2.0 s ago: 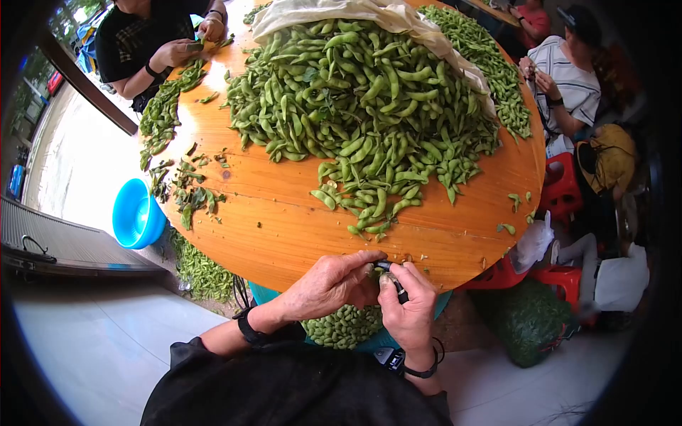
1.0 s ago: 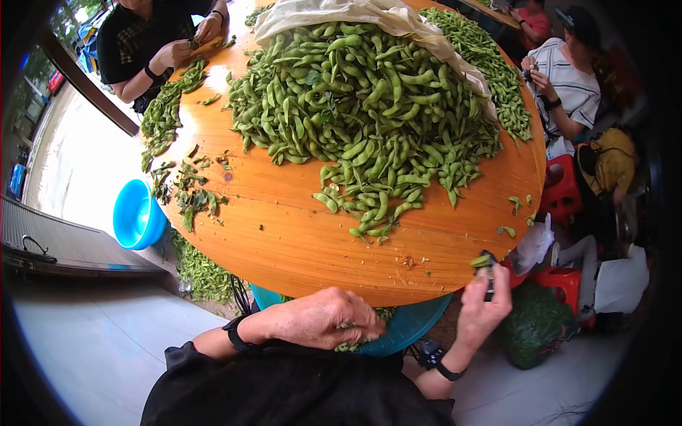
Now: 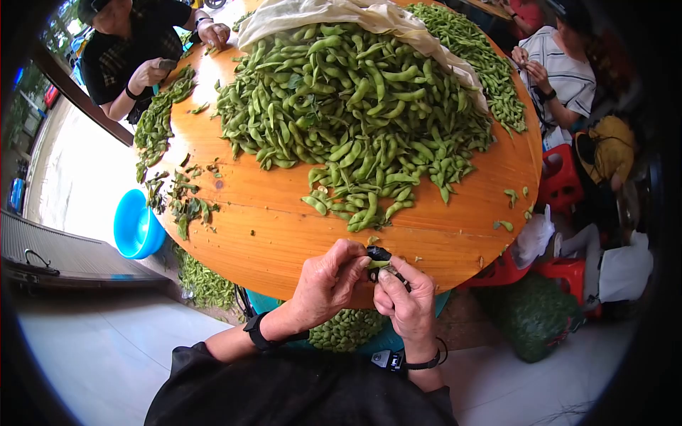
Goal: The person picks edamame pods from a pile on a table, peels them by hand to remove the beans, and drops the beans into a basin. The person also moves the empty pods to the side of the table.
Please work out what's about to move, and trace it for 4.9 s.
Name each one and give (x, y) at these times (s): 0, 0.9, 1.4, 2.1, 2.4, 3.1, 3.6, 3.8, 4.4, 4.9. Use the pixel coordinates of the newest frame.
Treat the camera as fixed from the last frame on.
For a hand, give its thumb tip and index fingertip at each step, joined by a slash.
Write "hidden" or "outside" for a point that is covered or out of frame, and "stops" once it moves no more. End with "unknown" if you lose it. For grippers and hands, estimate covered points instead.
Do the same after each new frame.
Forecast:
short green edamame pod: (377, 263) (361, 264) (367, 275) (371, 281) (370, 288) (372, 277) (374, 280) (371, 280) (376, 282) (467, 252)
left hand: (367, 263)/(364, 258) (363, 273)/(361, 260) (366, 287)/(360, 275) (355, 284)/(358, 282) (360, 289)/(354, 281) (363, 269)/(366, 270) (362, 275)/(371, 273) (361, 277)/(367, 273) (366, 286)/(376, 294) (363, 249)/(368, 228)
right hand: (382, 277)/(373, 259) (390, 273)/(394, 261) (383, 284)/(377, 273) (377, 293)/(378, 283) (382, 294)/(374, 281) (378, 287)/(380, 272) (375, 282)/(386, 270) (373, 287)/(383, 276) (385, 286)/(383, 262) (476, 256)/(482, 247)

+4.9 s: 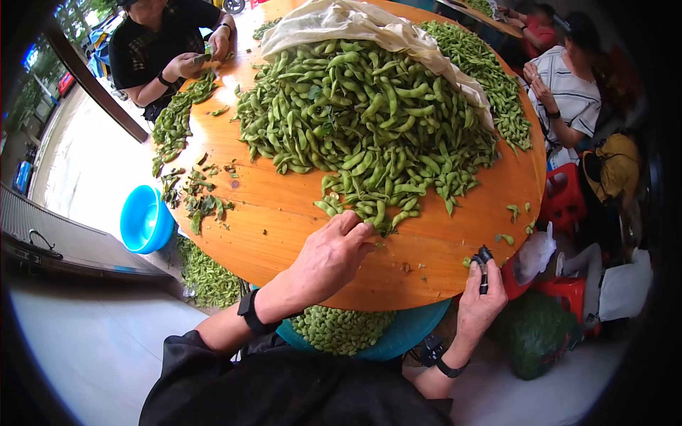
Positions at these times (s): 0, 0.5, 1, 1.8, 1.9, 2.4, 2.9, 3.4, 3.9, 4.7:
green edamame pod: hidden (379, 243) (382, 249) (388, 258) (391, 264) (392, 267) (384, 275) (378, 281) (370, 280) (435, 269)
left hand: (370, 253)/(376, 233) (370, 247)/(377, 235) (370, 252)/(377, 242) (372, 260)/(372, 258) (377, 265)/(377, 263) (377, 269)/(376, 264) (384, 288)/(381, 275) (373, 275)/(371, 295) (358, 281)/(375, 279) (321, 334)/(339, 329)
right hand: (476, 265)/(483, 256) (414, 278)/(412, 264) (410, 283)/(408, 270) (411, 274)/(416, 260) (405, 278)/(399, 264) (398, 280)/(392, 264) (396, 279)/(390, 270) (385, 291)/(387, 282) (382, 290)/(386, 278) (354, 275)/(351, 258)

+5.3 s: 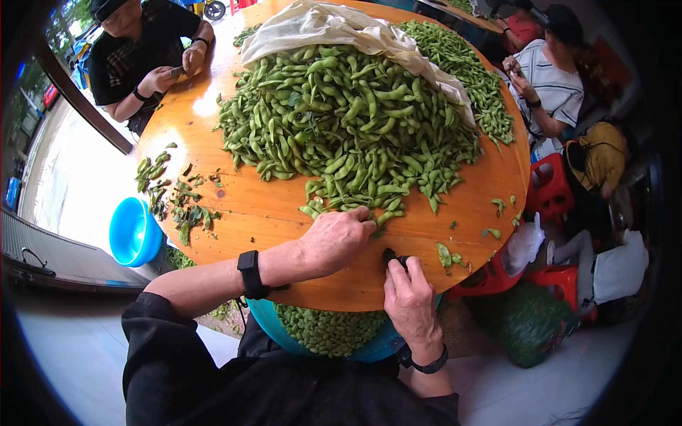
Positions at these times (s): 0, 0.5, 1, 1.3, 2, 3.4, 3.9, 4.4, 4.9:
green edamame pod: (376, 231) (383, 261) (375, 273) (377, 275) (370, 271) (454, 252) stops
green edamame pod: hidden hidden hidden hidden hidden (387, 250) (372, 279) (370, 274) (360, 269)
left hand: (364, 239)/(368, 230) (370, 268)/(370, 263) (365, 276)/(360, 265) (371, 282)/(373, 263) (362, 285)/(370, 257) (376, 256)/(379, 245) (363, 275)/(362, 278) (372, 285)/(365, 274) (359, 267)/(365, 278)
right hand: (390, 277)/(392, 261) (386, 276)/(378, 263) (382, 281)/(375, 271) (380, 284)/(373, 277) (372, 282)/(374, 273) (402, 268)/(398, 257) (384, 283)/(376, 270) (380, 283)/(379, 278) (373, 277)/(375, 266)

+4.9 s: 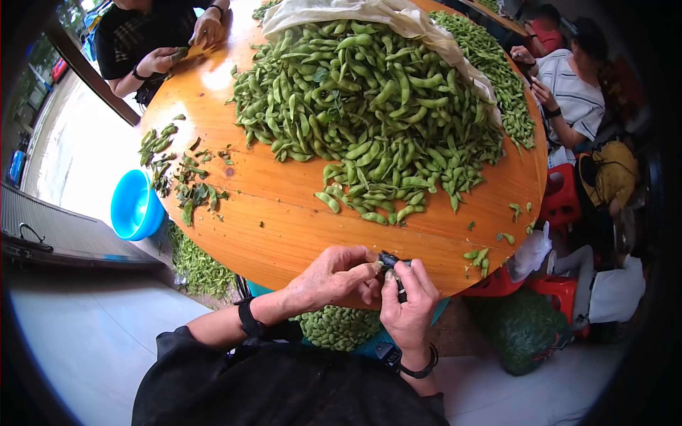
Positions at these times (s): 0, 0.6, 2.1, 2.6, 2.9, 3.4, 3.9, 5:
green edamame pod: (378, 266) (387, 270) (401, 278) (476, 257) (474, 256) (474, 256) (474, 256) hidden
green edamame pod: hidden hidden hidden hidden (397, 244) (386, 281) (383, 279) (367, 278)
left hand: (378, 265)/(381, 276) (384, 275)/(387, 273) (372, 284)/(391, 275) (366, 227)/(378, 212) (382, 246)/(387, 236) (376, 279)/(376, 285) (388, 292)/(379, 286) (363, 279)/(372, 271)
right hand: (390, 276)/(393, 264) (390, 281)/(395, 275) (410, 283)/(417, 277) (458, 270)/(464, 260) (422, 275)/(423, 263) (401, 289)/(391, 272) (390, 289)/(393, 278) (379, 286)/(383, 274)

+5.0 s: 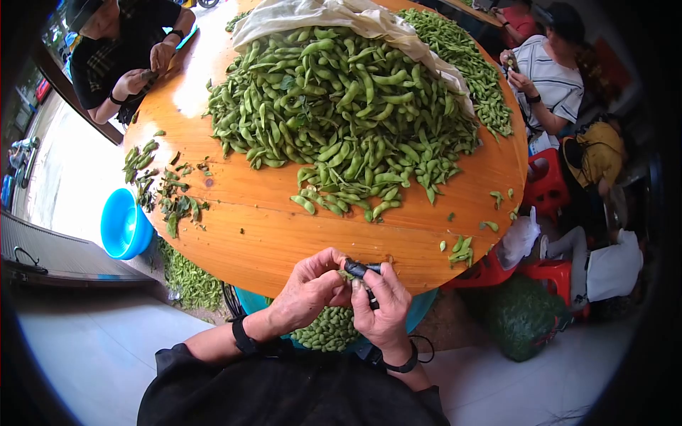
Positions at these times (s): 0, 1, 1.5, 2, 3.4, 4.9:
green edamame pod: (346, 275) (431, 254) (455, 257) (415, 243) hidden hidden
plump green edamame pod: (304, 202) (304, 202) (304, 202) (304, 202) (303, 206) (356, 275)
left hand: (342, 276)/(350, 268) (338, 306)/(356, 305) (365, 306)/(371, 306) (351, 244)/(362, 226) (295, 209)/(299, 197) (345, 278)/(343, 275)
right hand: (358, 282)/(361, 270) (427, 258)/(433, 247) (458, 265)/(465, 258) (439, 279)/(445, 269) (317, 259)/(312, 247) (370, 277)/(361, 270)

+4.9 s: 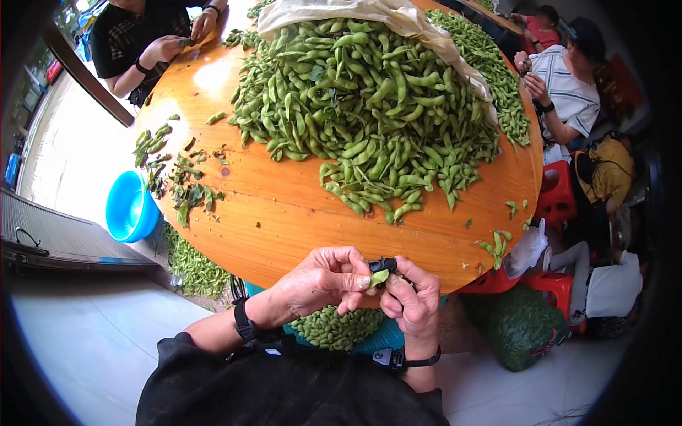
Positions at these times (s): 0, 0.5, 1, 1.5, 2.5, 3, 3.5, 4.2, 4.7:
plump green edamame pod: (378, 278) (375, 271) (364, 269) (370, 272) (467, 250) stops
green edamame pod: hidden hidden hidden hidden (374, 234) (377, 269) (383, 278) (410, 273) (489, 247)
left hand: (366, 281)/(364, 277) (369, 267)/(367, 271) (357, 269)/(371, 263) (363, 273)/(377, 267) (359, 234)/(366, 230) (365, 267)/(362, 265) (374, 278)/(370, 281) (361, 316)/(371, 309) (326, 198)/(343, 188)
right hand: (390, 280)/(382, 273) (385, 277)/(386, 272) (375, 281)/(380, 269) (384, 279)/(387, 267) (420, 272)/(421, 259) (384, 281)/(376, 271) (386, 285)/(385, 274) (419, 278)/(423, 271) (457, 271)/(463, 256)

